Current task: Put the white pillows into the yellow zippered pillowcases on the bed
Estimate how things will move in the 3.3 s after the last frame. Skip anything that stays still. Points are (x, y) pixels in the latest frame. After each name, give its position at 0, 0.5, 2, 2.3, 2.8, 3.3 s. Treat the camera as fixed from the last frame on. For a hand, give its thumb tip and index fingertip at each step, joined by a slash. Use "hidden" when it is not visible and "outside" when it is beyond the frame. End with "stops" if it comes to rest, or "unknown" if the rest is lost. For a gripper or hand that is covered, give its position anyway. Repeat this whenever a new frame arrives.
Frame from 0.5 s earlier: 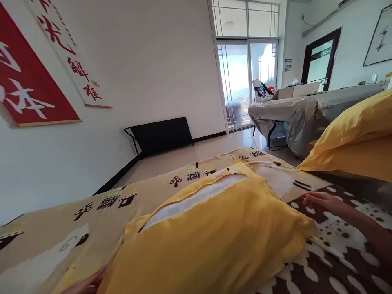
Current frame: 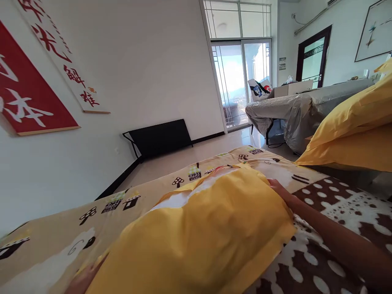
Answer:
yellow zippered pillowcase: (199, 233) (216, 241) (232, 217) (235, 221) (232, 221) (232, 218)
white pillow: (181, 198) (183, 221) (202, 210) (198, 216) (191, 219) hidden
right hand: (259, 189)/(256, 192) (253, 187)/(252, 180) (245, 179)/(240, 177) (245, 178)/(239, 177) (238, 179)/(236, 175) (244, 176)/(238, 174)

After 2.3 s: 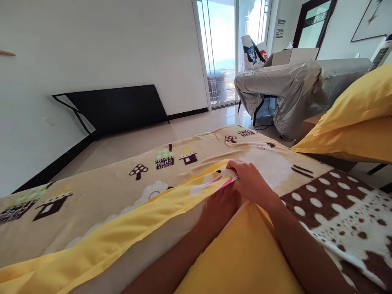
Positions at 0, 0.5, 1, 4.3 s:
yellow zippered pillowcase: (220, 253) (216, 249) (215, 246) (214, 255)
white pillow: (153, 249) (141, 253) hidden (148, 259)
left hand: (238, 202)/(240, 190) (225, 187)/(229, 181) unknown
right hand: (239, 179)/(229, 176) (227, 178)/(223, 171) (236, 173)/(226, 169) (233, 177)/(221, 171)

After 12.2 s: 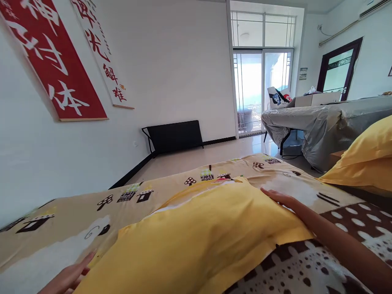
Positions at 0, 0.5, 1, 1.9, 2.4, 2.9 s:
yellow zippered pillowcase: (196, 241) (184, 237) (197, 245) (195, 249) (190, 269) (180, 221)
white pillow: (184, 202) (172, 198) (179, 214) (198, 204) (190, 215) (197, 244)
right hand: (259, 188)/(261, 198) (257, 188)/(255, 190) (263, 222)/(256, 218) (274, 227)/(265, 216) (218, 229)/(213, 204) (268, 248)/(265, 238)

